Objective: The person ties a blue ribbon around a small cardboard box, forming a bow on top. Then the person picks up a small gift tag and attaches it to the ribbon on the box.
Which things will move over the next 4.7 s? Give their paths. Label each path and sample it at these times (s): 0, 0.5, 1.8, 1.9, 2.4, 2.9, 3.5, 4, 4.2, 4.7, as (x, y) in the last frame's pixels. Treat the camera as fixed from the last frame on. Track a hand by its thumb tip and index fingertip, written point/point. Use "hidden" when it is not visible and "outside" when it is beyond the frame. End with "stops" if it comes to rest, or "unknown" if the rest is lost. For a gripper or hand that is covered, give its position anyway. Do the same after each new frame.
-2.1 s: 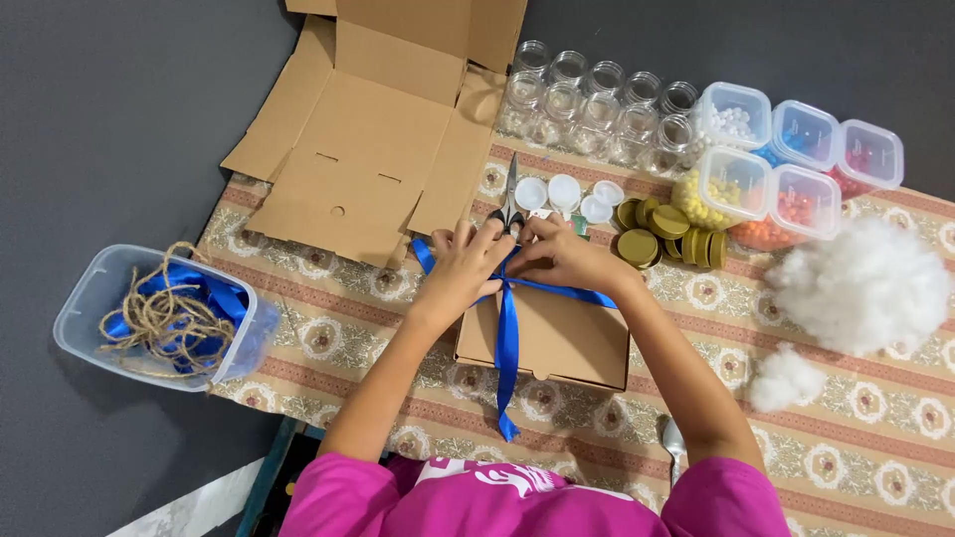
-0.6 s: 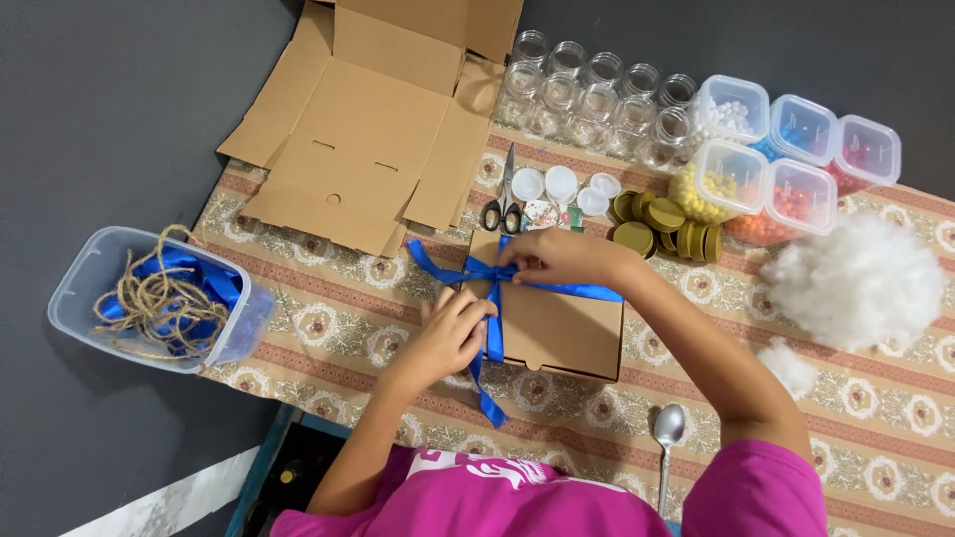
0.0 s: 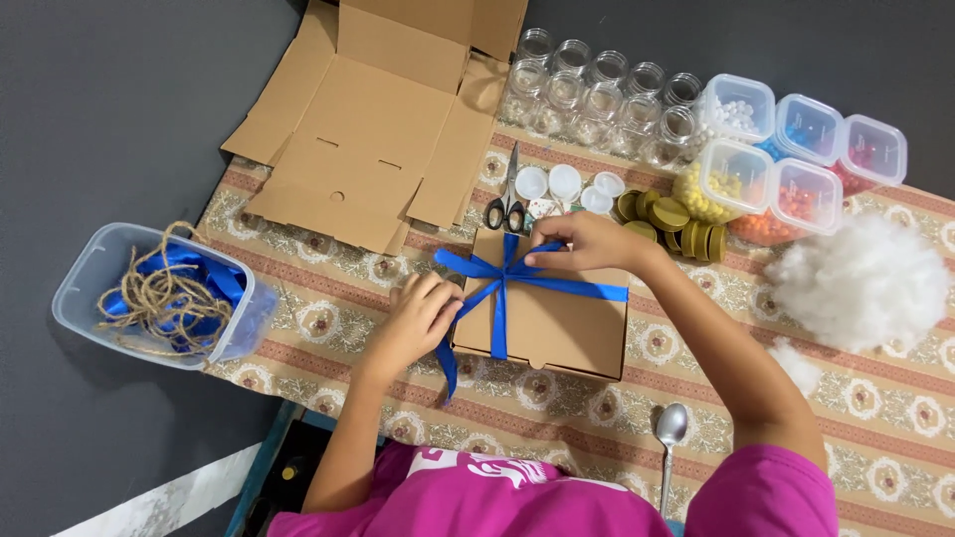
small cardboard box: (543, 304) (543, 304) (541, 295) (541, 296) (541, 295) (545, 309) (547, 347) stops
blue satin ribbon: (503, 274) (506, 274) (504, 261) (504, 262) (504, 261) (504, 282) (507, 317) stops
left hand: (457, 306)/(458, 299) (455, 288)/(458, 278) (450, 266)/(467, 247) (455, 275)/(468, 250) (456, 278)/(459, 262) (457, 312)/(457, 286) (457, 341)/(460, 314) (464, 329)/(449, 336) (476, 306)/(470, 327) (489, 297)/(472, 316)
right hand: (532, 261)/(538, 255) (577, 210)/(580, 203) (618, 248)/(621, 246) (621, 246)/(624, 245) (622, 241)/(629, 245) (627, 234)/(625, 241) (640, 276)/(635, 282) (649, 251)/(637, 258) (632, 233)/(618, 245) (602, 235)/(596, 248)

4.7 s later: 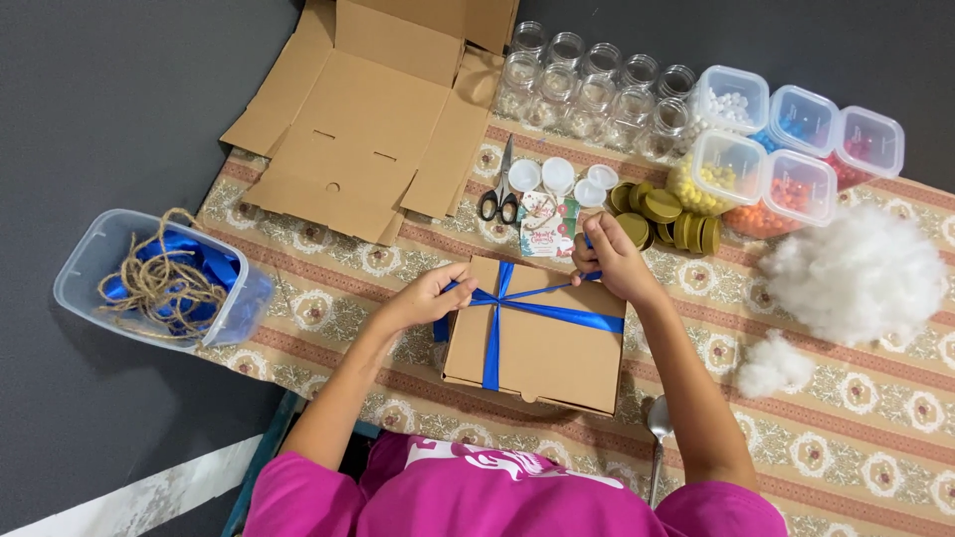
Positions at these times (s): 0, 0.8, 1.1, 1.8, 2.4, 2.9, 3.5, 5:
blue satin ribbon: (497, 300) (501, 300) (500, 299) (499, 301) (526, 292) (548, 286) (545, 289) (537, 295)
left hand: (476, 281)/(460, 300) (472, 296)/(496, 284) (472, 301)/(491, 294) (484, 310)/(491, 299) (528, 286)/(517, 286) (542, 292)/(535, 284) (529, 282)/(546, 270) (489, 252)/(486, 242)
right hand: (590, 222)/(584, 234) (540, 306)/(548, 300) (541, 311)/(547, 298) (548, 290)/(554, 279) (595, 271)/(591, 273) (617, 269)/(613, 267) (605, 332)/(611, 326) (620, 411)/(614, 350)

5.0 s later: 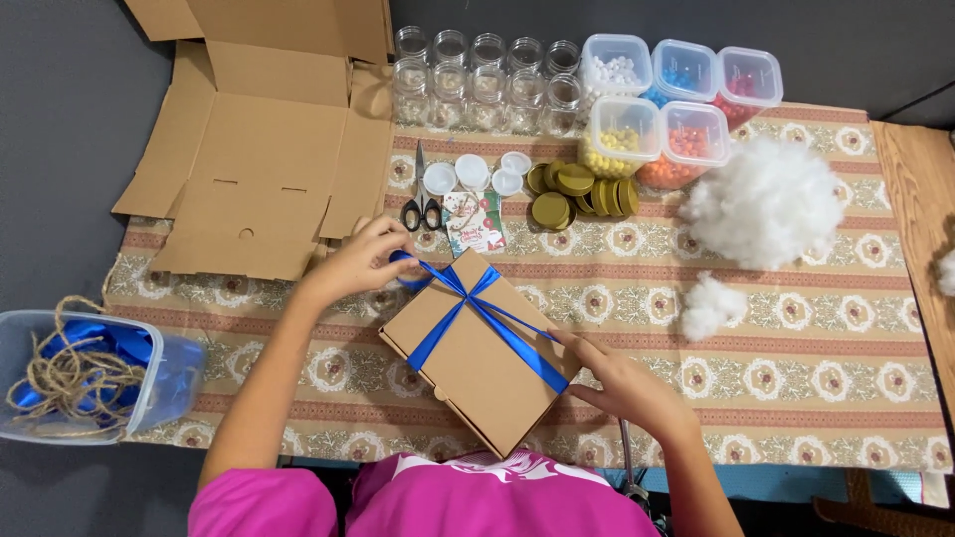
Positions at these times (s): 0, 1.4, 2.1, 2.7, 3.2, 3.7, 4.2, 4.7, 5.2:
left hand: (413, 266)/(409, 257) (358, 175)/(352, 180) (442, 303)/(458, 277) (453, 300)/(458, 294) (463, 320)/(462, 294) (463, 315)/(454, 310) (460, 315)/(453, 308) (462, 315)/(455, 311) (462, 324)/(452, 309)
right hand: (571, 390)/(553, 333) (470, 306)/(468, 293) (476, 310)/(473, 295) (477, 314)/(476, 297) (476, 311)/(475, 295) (473, 312)/(470, 296) (526, 299)/(514, 292) (470, 320)/(479, 322) (454, 307)/(458, 309)

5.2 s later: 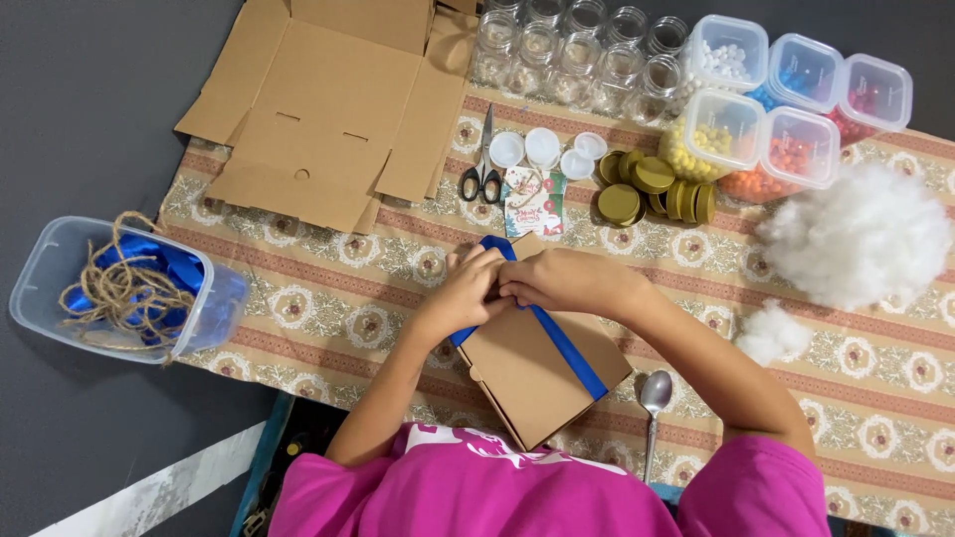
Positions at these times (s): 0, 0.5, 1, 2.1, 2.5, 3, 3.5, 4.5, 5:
blue satin ribbon: (512, 268) (520, 281) stops
right hand: (510, 290)/(512, 293) (531, 261)/(529, 243) (527, 274)/(527, 268) (559, 275)/(564, 283) (614, 300)/(619, 273) (565, 297)/(571, 289) (584, 310)/(584, 314) (508, 296)/(512, 282) (531, 259)/(526, 252)

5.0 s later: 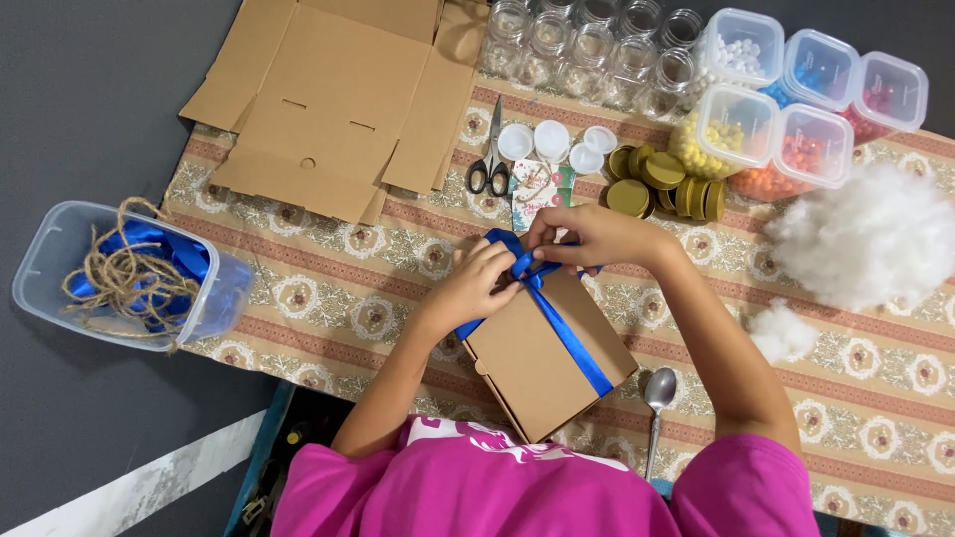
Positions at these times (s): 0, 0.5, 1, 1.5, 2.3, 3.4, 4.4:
right hand: (540, 255)/(535, 248) (554, 274)/(553, 263) (544, 282)/(548, 272) (544, 282)/(548, 276) (552, 280)/(554, 268) (532, 289)/(540, 285) (530, 293)/(535, 292)

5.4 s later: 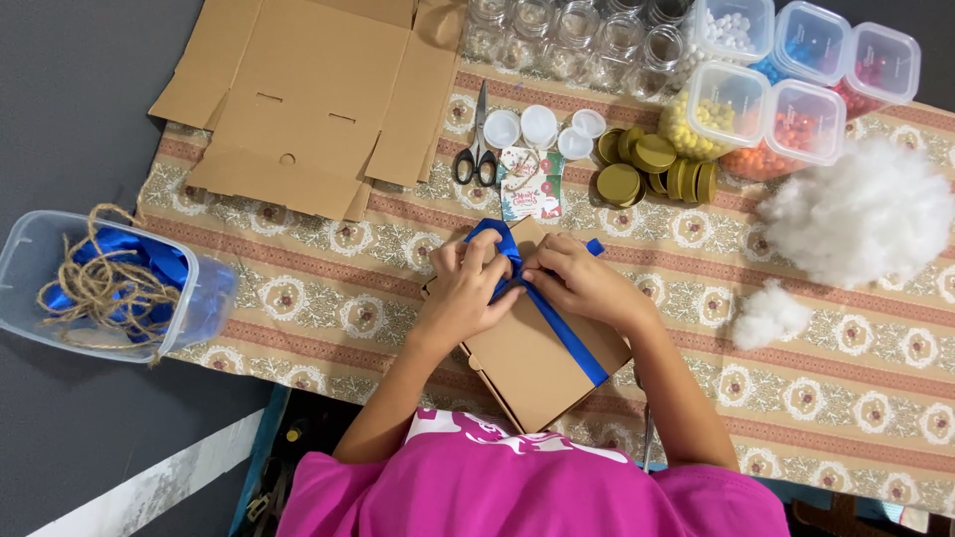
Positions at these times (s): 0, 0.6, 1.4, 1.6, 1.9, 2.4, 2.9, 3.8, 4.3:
left hand: (514, 287)/(499, 276) (502, 285)/(510, 278) (503, 286)/(501, 285) (497, 271)/(495, 272) (508, 271)/(506, 264) (505, 269)/(501, 267) (502, 258)/(503, 257) (505, 362)/(548, 324) (522, 242)/(519, 233)

